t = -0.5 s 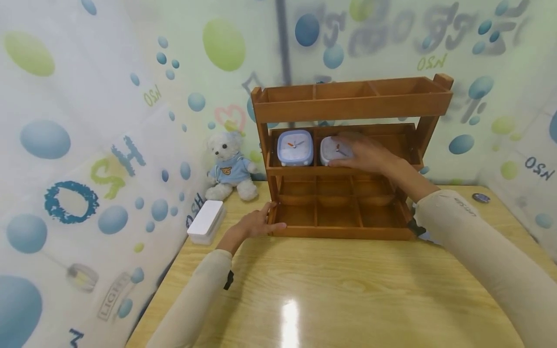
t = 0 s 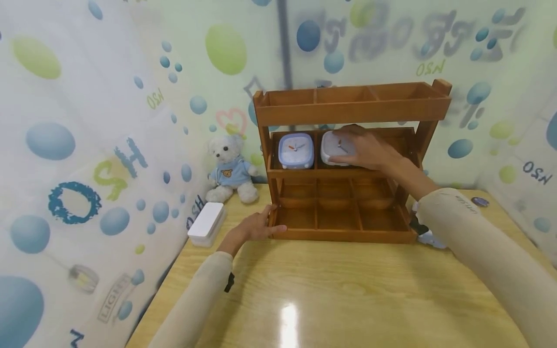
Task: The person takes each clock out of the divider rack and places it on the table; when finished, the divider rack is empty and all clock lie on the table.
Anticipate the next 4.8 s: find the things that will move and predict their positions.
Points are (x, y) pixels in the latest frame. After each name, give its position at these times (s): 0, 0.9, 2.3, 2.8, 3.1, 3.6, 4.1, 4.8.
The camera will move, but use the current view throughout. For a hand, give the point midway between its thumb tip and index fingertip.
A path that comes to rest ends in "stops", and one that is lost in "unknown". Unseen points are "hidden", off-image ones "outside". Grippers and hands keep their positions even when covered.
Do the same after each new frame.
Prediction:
white square alarm clock: (339, 148) (379, 162) (430, 241) (432, 257) (432, 261) stops
right hand: (327, 148) (367, 162) (416, 240) (418, 255) (418, 260) (417, 260) (418, 259) (398, 221)

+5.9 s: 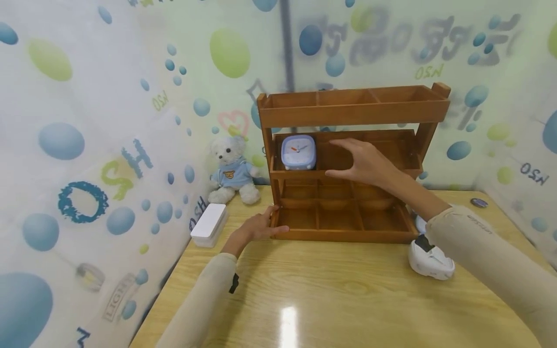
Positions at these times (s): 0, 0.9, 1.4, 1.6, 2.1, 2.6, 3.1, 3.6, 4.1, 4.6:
blue square alarm clock: (298, 153) (298, 152) (300, 149) (303, 149) (318, 158) (341, 172) (367, 194) (383, 221) (386, 240) (386, 246)
right hand: (325, 159) (293, 156) (297, 152) (300, 152) (316, 160) (339, 176) (366, 199) (381, 225) (384, 242) (384, 248)

